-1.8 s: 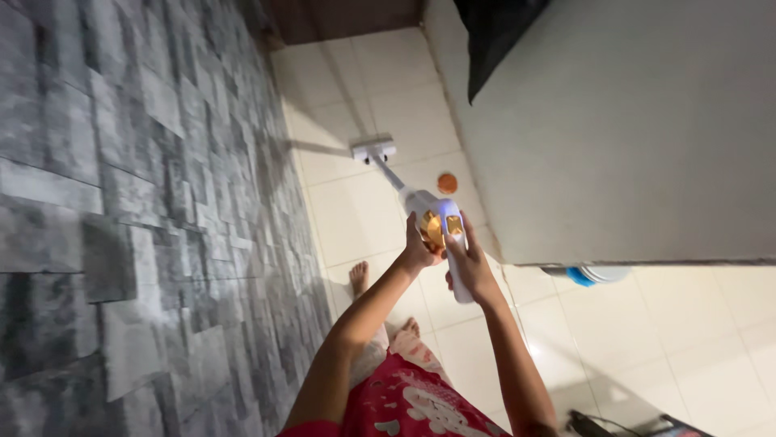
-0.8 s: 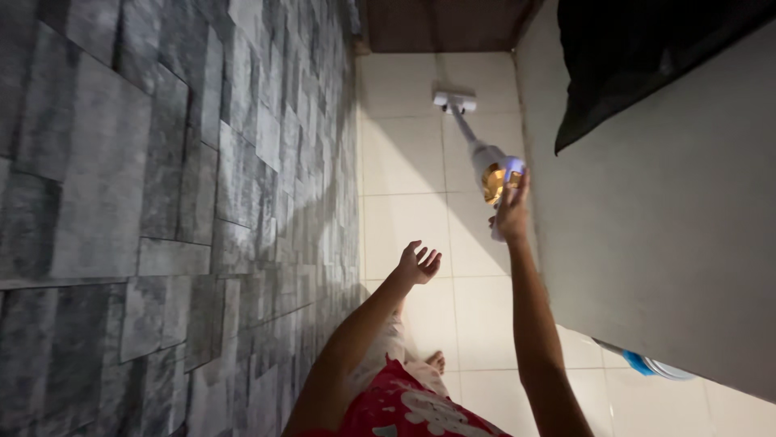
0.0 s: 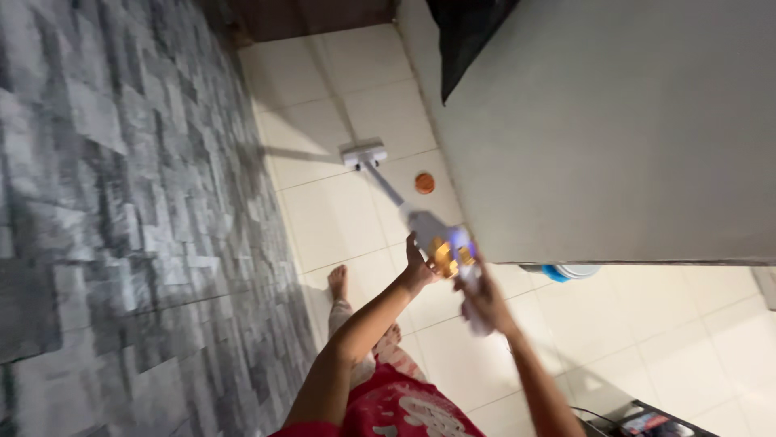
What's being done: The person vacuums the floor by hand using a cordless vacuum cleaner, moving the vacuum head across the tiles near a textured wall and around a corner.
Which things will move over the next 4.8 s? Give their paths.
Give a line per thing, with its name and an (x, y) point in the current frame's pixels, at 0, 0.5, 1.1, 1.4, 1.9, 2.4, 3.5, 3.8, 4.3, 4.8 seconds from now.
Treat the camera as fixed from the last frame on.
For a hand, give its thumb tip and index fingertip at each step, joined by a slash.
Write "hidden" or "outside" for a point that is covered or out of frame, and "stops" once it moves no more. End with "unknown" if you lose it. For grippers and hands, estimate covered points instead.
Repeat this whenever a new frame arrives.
white and gold cordless stick vacuum: (426, 228) (396, 161) (390, 122) (408, 197) (435, 234) (429, 129) (460, 190) (464, 230) (475, 177) (467, 118)
left hand: (418, 233)/(440, 240) (405, 210)/(414, 220) (362, 187)/(372, 189) (410, 223)/(415, 236) (456, 232)/(468, 248) (435, 166)/(456, 180) (442, 233)/(435, 252) (452, 244)/(441, 264) (457, 210)/(453, 231) (441, 170)/(444, 191)
right hand: (458, 284)/(474, 241) (411, 201)/(433, 173) (404, 151)/(427, 133) (422, 237)/(447, 213) (458, 301)/(481, 263) (444, 158)/(467, 132) (479, 240)/(499, 220) (490, 288)/(511, 265) (501, 222)/(520, 202) (492, 159)/(521, 122)

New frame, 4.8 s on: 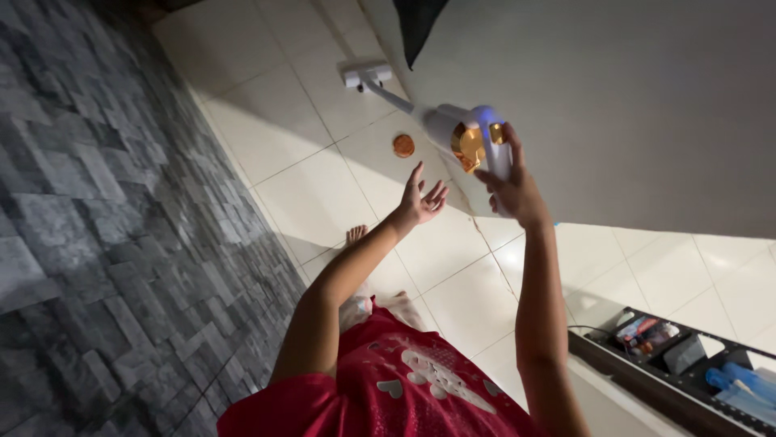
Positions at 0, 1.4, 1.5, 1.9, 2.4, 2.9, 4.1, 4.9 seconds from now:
white and gold cordless stick vacuum: (444, 125) (461, 207) (444, 176) (387, 129) (435, 212) (473, 266) (421, 219) (450, 273)
left hand: (421, 164)/(426, 180) (457, 206)/(474, 218) (442, 192)/(456, 212) (406, 179)/(420, 178) (444, 229)/(456, 226) (476, 266)/(495, 260) (413, 240)/(430, 241) (447, 279)/(464, 271)
right hand: (479, 171)/(507, 122) (514, 279)/(529, 229) (495, 247)/(507, 196) (419, 192)/(430, 143) (478, 276)/(489, 231) (528, 335)/(538, 291) (452, 253)/(444, 241) (518, 329)/(511, 292)

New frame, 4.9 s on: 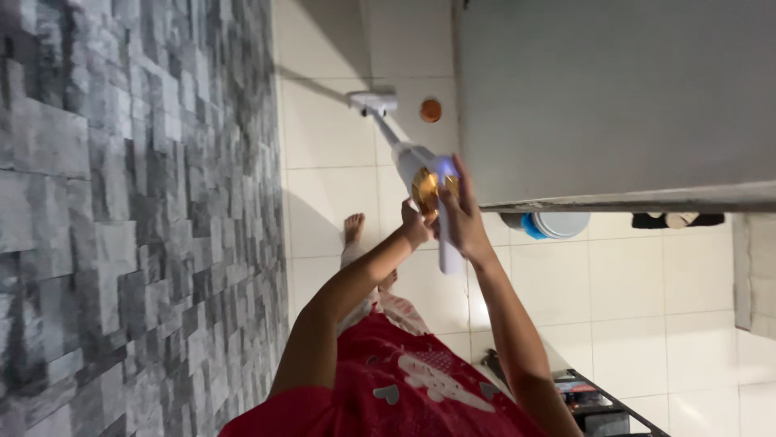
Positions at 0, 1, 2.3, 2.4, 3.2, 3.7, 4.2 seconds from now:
white and gold cordless stick vacuum: (413, 164) (382, 97) (405, 195) (384, 176) (344, 133) (383, 271) (352, 236)
left hand: (410, 197)/(429, 204) (376, 116)/(402, 117) (389, 197)/(405, 206) (378, 188)/(394, 198) (342, 167)/(361, 173) (376, 261)/(402, 259) (350, 238)/(373, 231)
right hand: (448, 192)/(458, 162) (382, 131)/(404, 92) (431, 221)/(440, 188) (423, 179)/(431, 148) (366, 142)/(376, 118) (399, 328)/(405, 287) (362, 277)/(368, 243)

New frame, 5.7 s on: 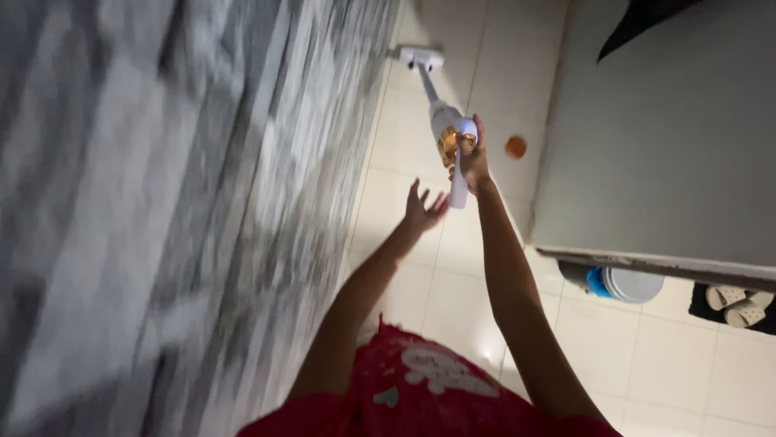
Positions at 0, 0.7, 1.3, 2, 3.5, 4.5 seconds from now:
white and gold cordless stick vacuum: (445, 121) (427, 290) (409, 216) (421, 161) (443, 239) outside
left hand: (417, 181)/(430, 191) (410, 285)/(434, 301) (387, 226)/(406, 226) (396, 220)/(406, 219) (460, 258)/(453, 232) outside
right hand: (462, 133)/(476, 115) (445, 350)/(463, 315) (416, 250)/(432, 224) (433, 175)/(449, 159) (471, 308)/(460, 301) outside

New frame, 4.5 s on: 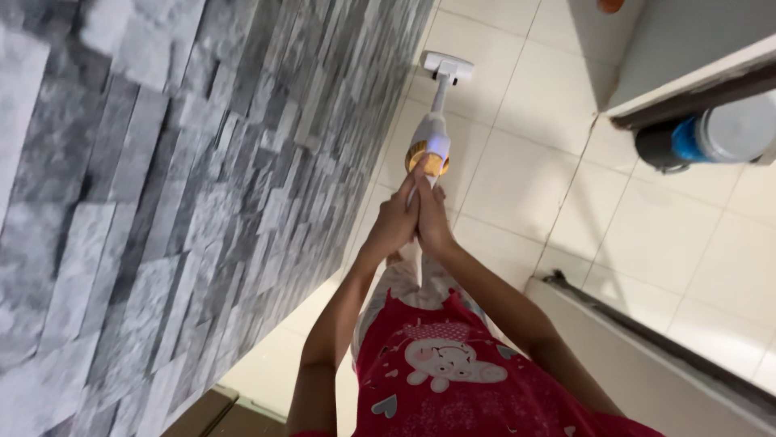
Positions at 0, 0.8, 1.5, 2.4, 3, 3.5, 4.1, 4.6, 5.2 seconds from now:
white and gold cordless stick vacuum: (430, 134) (434, 54) (422, 79) (371, 156) outside (496, 11) (481, 173) (521, 83) outside
left hand: (419, 188)/(421, 159) (418, 94)/(423, 70) (402, 121)/(408, 99) (333, 189)/(350, 168) (441, 14)/outside (487, 43)/(495, 28) (499, 219)/(511, 193) (533, 126)/(546, 103) (569, 37)/(575, 24)
right hand: (422, 170)/(404, 181) (428, 89)/(415, 88) (416, 120)/(409, 121) (351, 184)/(338, 180) (453, 21)/(439, 25) (498, 46)/(499, 37) (512, 216)/(527, 194) (547, 127)/(570, 107) (592, 17)/(617, 1)

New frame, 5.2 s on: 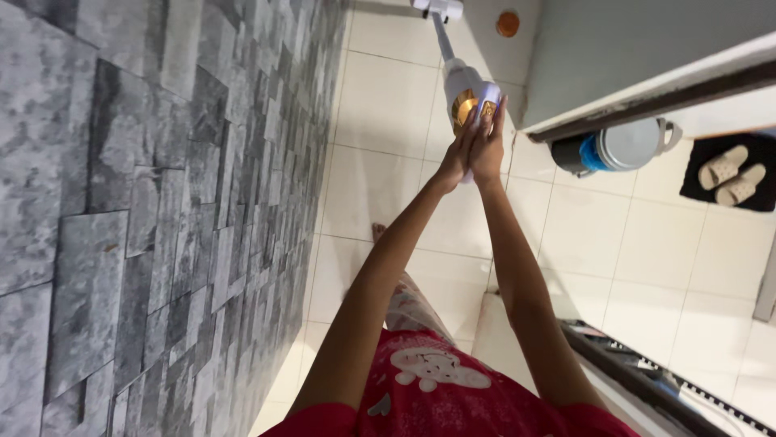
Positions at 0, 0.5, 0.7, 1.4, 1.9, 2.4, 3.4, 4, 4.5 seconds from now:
white and gold cordless stick vacuum: (462, 85) (466, 202) (454, 269) (470, 211) (500, 97) (511, 175) (553, 225) (534, 171) (534, 325)
left hand: (471, 129)/(475, 111) (477, 249)/(483, 226) (479, 334)/(472, 293) (473, 254)/(489, 247) (502, 162)/(496, 158) (503, 242)/(495, 195) (567, 279)/(546, 222) (502, 258)/(472, 218) (509, 357)/(524, 300)
right hand: (487, 114)/(507, 96) (493, 244)/(514, 222) (477, 315)/(506, 289) (481, 250)/(515, 226) (508, 130)/(541, 95) (521, 224)/(557, 193) (565, 275)/(613, 243) (534, 219)/(580, 187) (553, 396)/(592, 368)

